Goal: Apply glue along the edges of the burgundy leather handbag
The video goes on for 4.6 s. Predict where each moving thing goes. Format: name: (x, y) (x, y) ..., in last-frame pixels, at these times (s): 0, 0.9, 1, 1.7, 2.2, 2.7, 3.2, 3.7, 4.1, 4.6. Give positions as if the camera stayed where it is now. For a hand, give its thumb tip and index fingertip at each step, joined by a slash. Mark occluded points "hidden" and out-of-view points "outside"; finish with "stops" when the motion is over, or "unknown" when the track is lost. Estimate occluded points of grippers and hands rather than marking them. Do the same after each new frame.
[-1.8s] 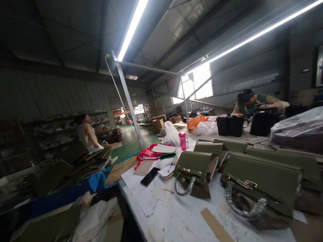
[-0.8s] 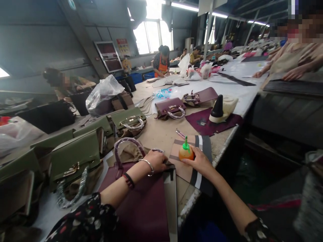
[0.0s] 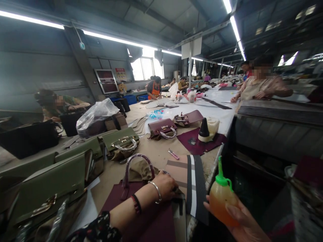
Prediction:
burgundy leather handbag: (147, 216) (145, 229) (144, 229) (143, 237) (144, 238) (144, 238) (144, 239) (143, 237) stops
glue bottle with green nozzle: (223, 200) (222, 215) (218, 212) (211, 202) (214, 212) (214, 207) (213, 202) (215, 218) (215, 221) (218, 236)
right hand: (226, 201)/(218, 188) (222, 226)/(215, 204) (220, 221)/(212, 200) (216, 209)/(205, 195) (219, 219)/(205, 204) (219, 218)/(205, 202) (218, 213)/(206, 199) (221, 229)/(206, 211) (223, 237)/(207, 217) outside/(207, 226)

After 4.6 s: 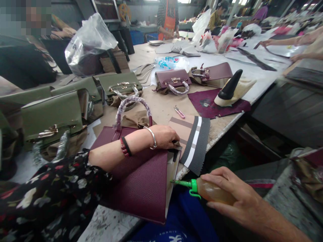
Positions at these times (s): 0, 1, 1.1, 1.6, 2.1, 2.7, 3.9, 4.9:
burgundy leather handbag: (137, 171) (133, 152) (134, 149) (134, 161) (131, 164) (125, 155) (124, 136) (129, 140)
glue bottle with green nozzle: (212, 192) (222, 184) (223, 179) (212, 170) (207, 173) (206, 173) (208, 172) (202, 168)
left hand: (177, 148)/(171, 147) (177, 128)/(172, 128) (176, 126)/(172, 125) (173, 131)/(171, 129) (173, 133)/(169, 134) (175, 144)/(171, 143) (175, 144)/(168, 147) (170, 152)/(162, 157)
right hand: (212, 198)/(201, 180) (216, 189)/(211, 170) (216, 184)/(212, 166) (207, 175)/(204, 160) (204, 177)/(200, 162) (203, 178)/(199, 163) (205, 176)/(203, 161) (199, 174)/(198, 159)

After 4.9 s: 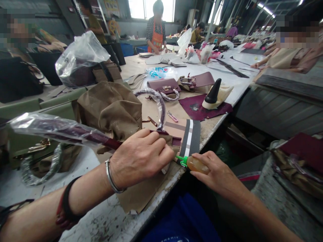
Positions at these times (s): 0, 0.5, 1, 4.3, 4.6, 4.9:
burgundy leather handbag: (132, 143) (136, 150) (141, 150) hidden (140, 173) (138, 172)
glue bottle with green nozzle: (197, 165) (195, 177) (196, 177) (190, 195) (189, 209) (190, 192)
left hand: (168, 149)/(161, 155) (166, 157)/(159, 163) (161, 172)/(160, 171) unknown
right hand: (195, 171)/(193, 157) (194, 183)/(188, 166) (195, 182)/(190, 166) (189, 208)/(186, 188) (188, 225)/(183, 198) (190, 203)/(185, 182)

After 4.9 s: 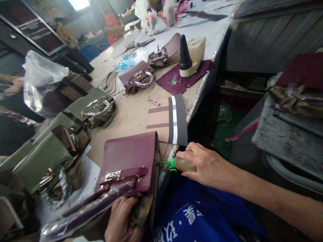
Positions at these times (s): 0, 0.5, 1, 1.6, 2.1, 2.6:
glue bottle with green nozzle: (184, 164) (183, 163) (186, 185) (185, 210) (186, 208) (184, 184)
left hand: (141, 206)/(139, 202) (141, 205)/(139, 201) (144, 199)/(140, 198) (144, 196)/(143, 199) stops
right hand: (186, 173)/(177, 157) (185, 172)/(176, 157) (189, 195)/(176, 176) (190, 219)/(171, 199) (191, 217)/(173, 200) (187, 192)/(174, 178)

